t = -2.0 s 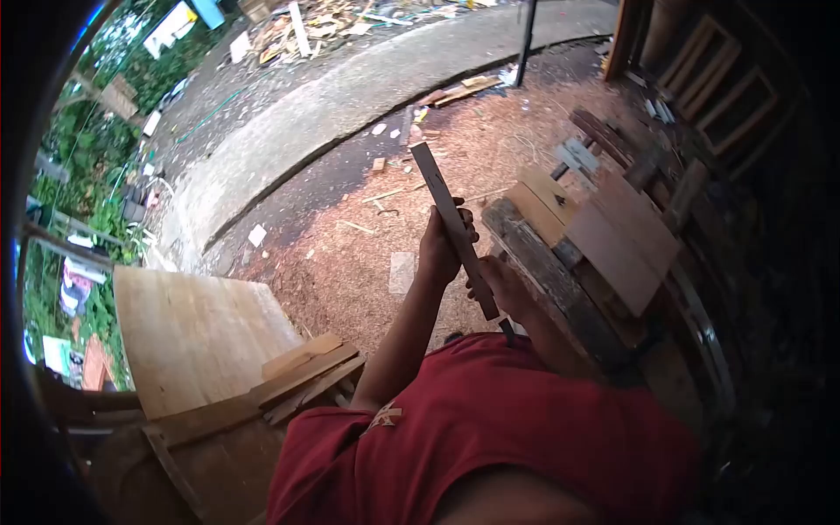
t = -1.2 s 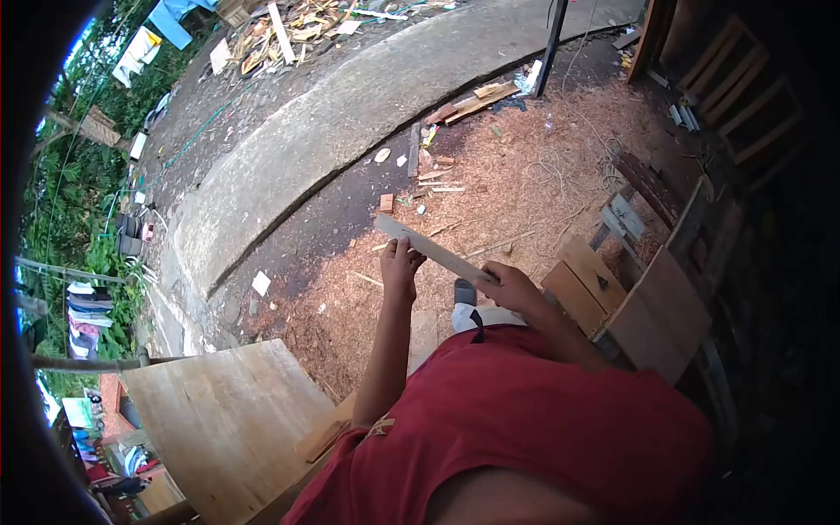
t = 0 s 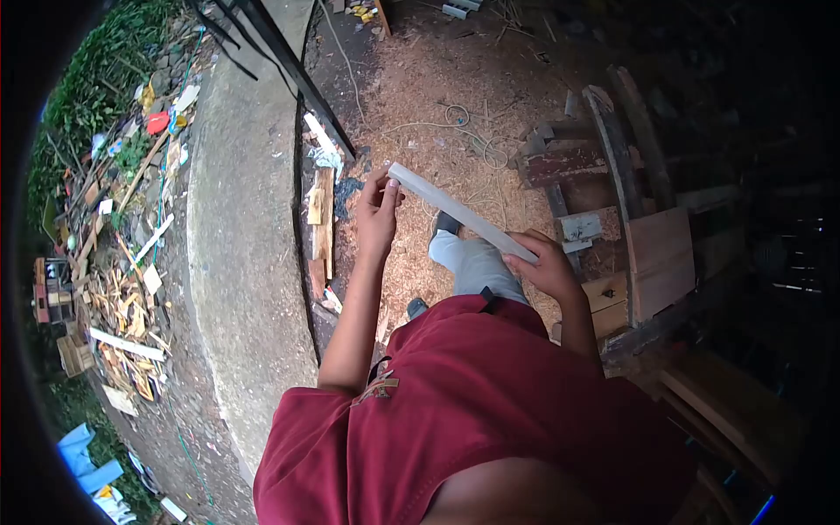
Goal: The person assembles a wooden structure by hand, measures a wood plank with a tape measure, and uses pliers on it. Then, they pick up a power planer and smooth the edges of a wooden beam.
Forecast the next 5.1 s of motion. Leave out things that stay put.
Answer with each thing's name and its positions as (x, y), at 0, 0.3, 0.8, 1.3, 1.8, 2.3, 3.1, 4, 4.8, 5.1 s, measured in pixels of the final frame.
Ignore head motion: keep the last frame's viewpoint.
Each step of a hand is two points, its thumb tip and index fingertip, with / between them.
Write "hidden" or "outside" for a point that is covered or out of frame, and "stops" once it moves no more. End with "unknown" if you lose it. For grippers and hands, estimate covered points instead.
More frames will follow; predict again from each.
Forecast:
short pale wooden strip: (462, 213) (476, 103) outside outside outside outside (687, 27) (712, 52) (701, 75) (690, 84)
left hand: (396, 182)/(391, 167) (436, 67)/(431, 58) outside outside outside outside (689, 21)/(687, 25) (680, 24)/(679, 26) (688, 57)/(685, 57) (674, 76)/(673, 74)
right hand: (507, 262)/(508, 238) (501, 152)/(501, 144) (492, 27)/(490, 24) outside outside outside (682, 27)/(684, 33) (714, 54)/(709, 51) (702, 72)/(700, 77) (691, 82)/(689, 87)

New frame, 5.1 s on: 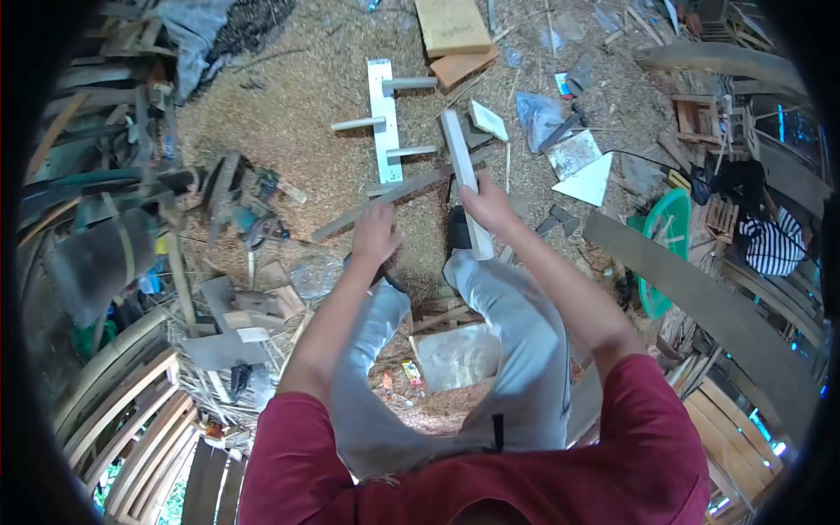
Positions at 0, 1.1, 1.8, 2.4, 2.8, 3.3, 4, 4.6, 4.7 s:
short pale wooden strip: (466, 181) (407, 139) (404, 136) (406, 137) (448, 136) (447, 139) (392, 159) (394, 167) (396, 166)
wooden rack with cross shelves: (385, 122) (385, 134) (385, 126) (383, 126) (385, 127) (383, 123) (367, 150) stops
left hand: (400, 232)/(389, 211) (401, 210)/(401, 196) (406, 195)/(411, 183) (406, 193)/(403, 182) (400, 195)/(398, 186) (381, 179)/(380, 173) (345, 205)/(363, 189) (344, 214)/(338, 212) (346, 209)/(320, 209)
right hand: (462, 188)/(473, 185) (399, 155)/(410, 140) (397, 154)/(411, 143) (400, 151)/(411, 141) (446, 146)/(442, 142) (449, 139)/(449, 126) (386, 156)/(388, 143) (384, 170)/(400, 155) (387, 168)/(406, 152)

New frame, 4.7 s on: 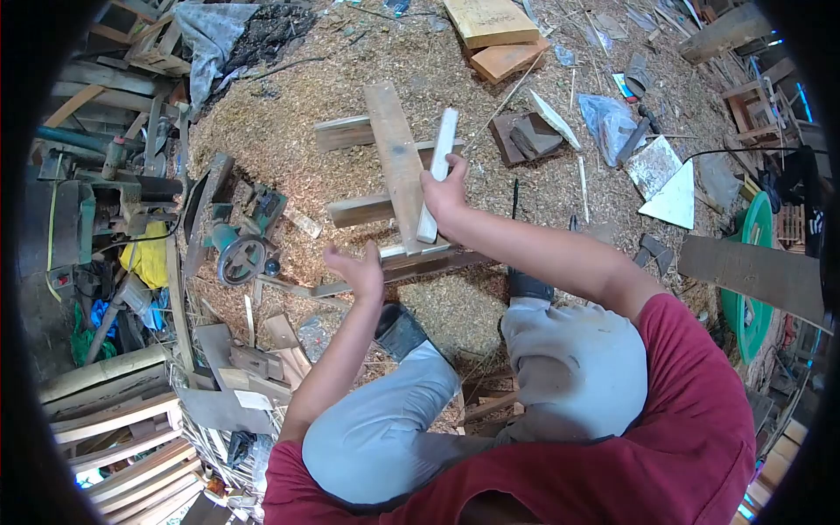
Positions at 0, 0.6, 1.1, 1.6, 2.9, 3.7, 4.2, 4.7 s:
short pale wooden strip: (437, 175) (480, 141) (475, 152) (410, 174) (422, 181) stops
wooden rack with cross shelves: (398, 168) (420, 142) (429, 151) (421, 144) (432, 157) stops
left hand: (367, 241)/(332, 240) (403, 210)/(394, 203) (376, 158)/(366, 143) (393, 190)/(396, 188) (428, 187)/(421, 181) (425, 189)/(419, 181) (426, 190)/(416, 175) (426, 189)/(397, 164)
right hand: (424, 175)/(450, 156) (461, 165)/(485, 132) (459, 178)/(477, 139) (437, 211)/(432, 168) (458, 211)/(456, 174) stops

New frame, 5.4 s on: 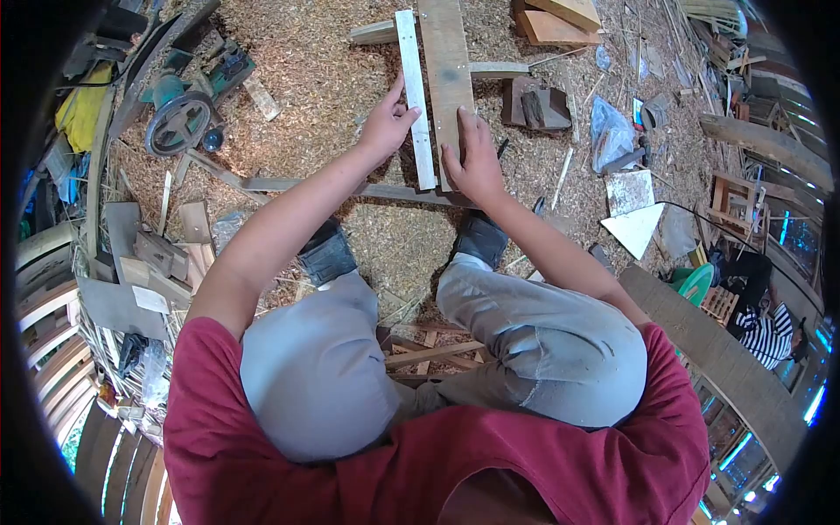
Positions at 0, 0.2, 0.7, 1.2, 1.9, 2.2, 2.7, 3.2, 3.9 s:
short pale wooden strip: (415, 100) (416, 100) (415, 99) (414, 91) (419, 84) (463, 54) (468, 97) (478, 106) (481, 118)
wooden rack with cross shelves: (449, 85) (449, 86) (448, 83) (446, 72) (453, 69) (485, 49) (422, 91) (453, 113) (455, 116)
left hand: (419, 110)/(400, 74) (420, 111)/(400, 81) (417, 111)/(395, 97) (418, 109)/(392, 99) (378, 136)/(387, 121) (396, 97)/(402, 79) (494, 43)/(473, 2) (471, 112)/(466, 98) (433, 94)/(422, 82)
right hand: (447, 148)/(465, 108) (448, 144)/(465, 107) (425, 141)/(462, 101) (415, 163)/(422, 124) (418, 157)/(427, 117) (449, 129)/(473, 85) (488, 107)/(462, 88) (499, 134)/(464, 132) (493, 148)/(486, 142)

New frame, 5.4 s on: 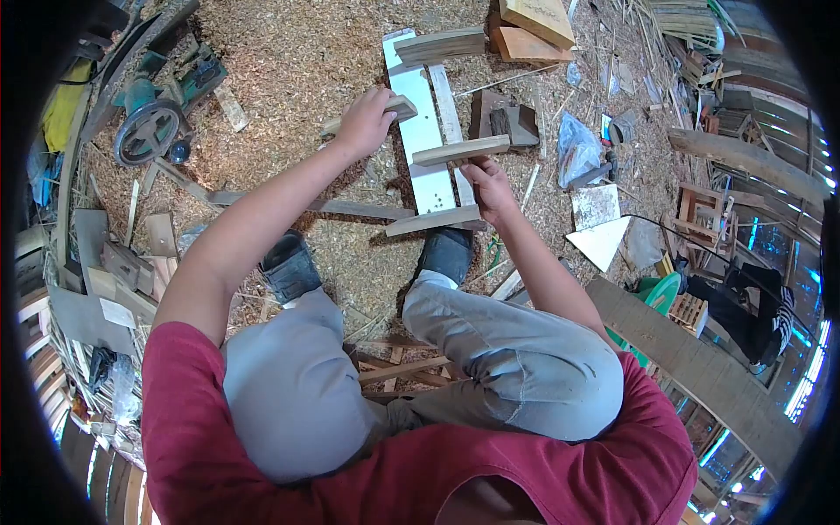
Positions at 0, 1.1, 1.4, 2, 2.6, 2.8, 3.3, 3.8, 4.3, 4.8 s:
left hand: (393, 113)/(391, 99) (391, 113)/(391, 99) (391, 113)/(391, 99) (395, 112)/(391, 100) (461, 57)/(442, 32) (458, 66)/(438, 48) stops

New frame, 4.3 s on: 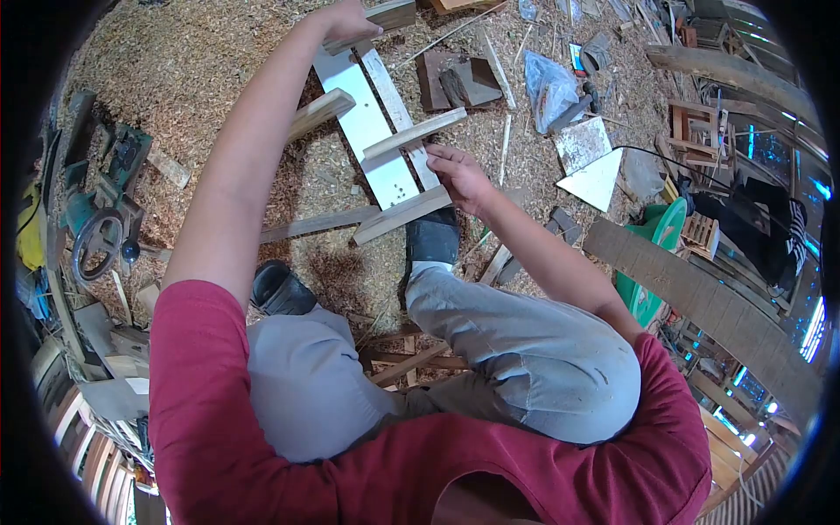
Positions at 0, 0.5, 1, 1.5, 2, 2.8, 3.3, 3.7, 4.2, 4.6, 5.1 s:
short pale wooden strip: (399, 115) (398, 116) (397, 115) (396, 113) (398, 116) (398, 116) (394, 117) (398, 90) (430, 109) (393, 42) (397, 64)
wooden rack with cross shelves: (366, 126) (365, 127) (366, 128) (367, 126) (367, 128) (367, 127) (359, 118) (347, 92) (294, 59) stops
left hand: (378, 32)/(357, 27) (380, 34)/(356, 29) (379, 33)/(355, 27) (380, 34)/(360, 28) (381, 33)/(357, 29) (385, 22)/outside (317, 123)/(308, 109) (290, 98)/(293, 82) (244, 63)/(254, 43) (260, 69)/(249, 44) (308, 241)/(310, 220)
right hand: (429, 160)/(419, 151) (435, 158)/(421, 148) (434, 163)/(423, 150) (430, 175)/(422, 151) (428, 171)/(423, 151) (426, 173)/(424, 151) (427, 173)/(422, 149) (419, 151)/(416, 129) (451, 173)/(446, 160) (398, 105)/(410, 85) (394, 219)/(393, 204)

